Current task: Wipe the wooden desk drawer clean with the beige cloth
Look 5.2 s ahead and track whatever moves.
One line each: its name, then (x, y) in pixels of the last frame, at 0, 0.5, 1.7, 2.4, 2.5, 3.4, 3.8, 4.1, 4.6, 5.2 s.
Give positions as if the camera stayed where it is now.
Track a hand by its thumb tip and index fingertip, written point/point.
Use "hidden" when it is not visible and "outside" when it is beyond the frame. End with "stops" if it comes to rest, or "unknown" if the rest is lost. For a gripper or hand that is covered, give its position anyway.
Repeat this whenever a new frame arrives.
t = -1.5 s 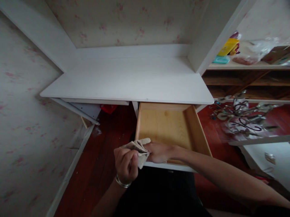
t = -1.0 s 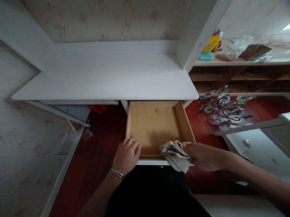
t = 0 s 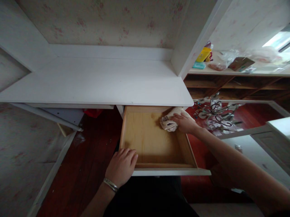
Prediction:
beige patterned cloth: (174, 119) (177, 132) (111, 160) (116, 121) (113, 140) (189, 152) (180, 144) (173, 121) (175, 129) (149, 150)
wooden drawer with white front: (155, 139) (155, 137) (153, 137) (150, 138) (151, 138) (153, 138) (154, 139) (155, 139) (153, 138) (152, 129)
left hand: (136, 156)/(138, 153) (134, 155)/(135, 155) (109, 175)/(109, 166) (108, 172)/(112, 170) (108, 172)/(112, 170) (119, 161)/(121, 161) (124, 162)/(126, 162) (125, 159)/(126, 160) (124, 158)/(126, 158) (110, 134)/(114, 137)
right hand: (179, 125)/(170, 120) (186, 138)/(177, 132) (121, 166)/(114, 162) (124, 125)/(120, 123) (122, 142)/(118, 141) (210, 153)/(203, 155) (193, 151)/(177, 144) (181, 125)/(171, 121) (183, 136)/(172, 128) (155, 159)/(148, 142)

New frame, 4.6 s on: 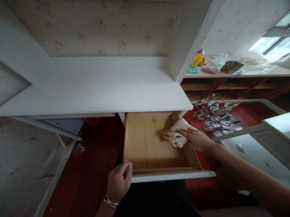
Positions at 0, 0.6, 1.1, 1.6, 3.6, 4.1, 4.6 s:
beige patterned cloth: (178, 133) (155, 156) (157, 157) (214, 162) (159, 113) (134, 120) (162, 122)
wooden drawer with white front: (157, 143) (155, 135) (156, 135) (155, 128) (150, 116) stops
left hand: (130, 166)/(132, 167) (115, 143)/(119, 145) (124, 164)/(121, 150) (131, 142)/(133, 129) (129, 102)/(126, 99) stops
right hand: (186, 140)/(175, 133) (161, 165)/(153, 149) (168, 169)/(156, 157) (210, 159)/(211, 156) (156, 110)/(156, 108) (135, 117)/(135, 115) (164, 116)/(164, 117)

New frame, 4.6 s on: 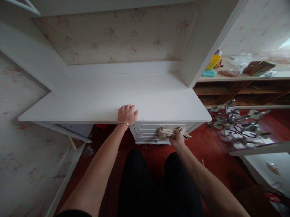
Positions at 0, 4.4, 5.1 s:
beige patterned cloth: (173, 133) hidden (149, 86)

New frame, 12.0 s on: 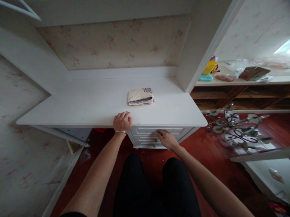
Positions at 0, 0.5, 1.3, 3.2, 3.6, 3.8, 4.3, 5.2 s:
beige patterned cloth: (140, 97) (140, 97) (140, 97) (140, 97) (139, 98) (139, 101) (143, 119) (151, 142)
wooden drawer with white front: (159, 131) (158, 131) (164, 146) (164, 169) (163, 170) (165, 169) (165, 170) (166, 172)
left hand: (129, 117)/(130, 113) (129, 117)/(130, 113) (129, 117)/(131, 113) (142, 115)/(142, 109) (140, 108)/(143, 99) (139, 111)/(146, 102) (143, 132)/(149, 119) (158, 157)/(156, 141)
right hand: (158, 134)/(157, 132) (158, 134)/(156, 133) (164, 166)/(160, 164) outside stops

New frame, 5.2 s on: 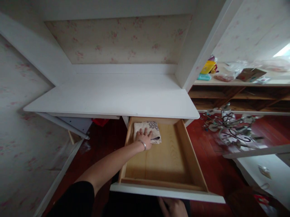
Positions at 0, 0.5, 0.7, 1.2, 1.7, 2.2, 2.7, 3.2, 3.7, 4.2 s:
beige patterned cloth: (147, 133) (169, 138) (170, 148) (153, 159) (145, 134) (167, 134) (170, 160) (144, 151) (162, 135) (171, 160)
left hand: (153, 145)/(152, 131) (182, 152)/(178, 140) (176, 159)/(176, 157) (149, 167)/(155, 166) (142, 141)/(149, 135) (168, 145)/(172, 134) (168, 178)/(174, 166) (138, 164)/(146, 151) (160, 146)/(167, 136) (166, 174)/(175, 165)

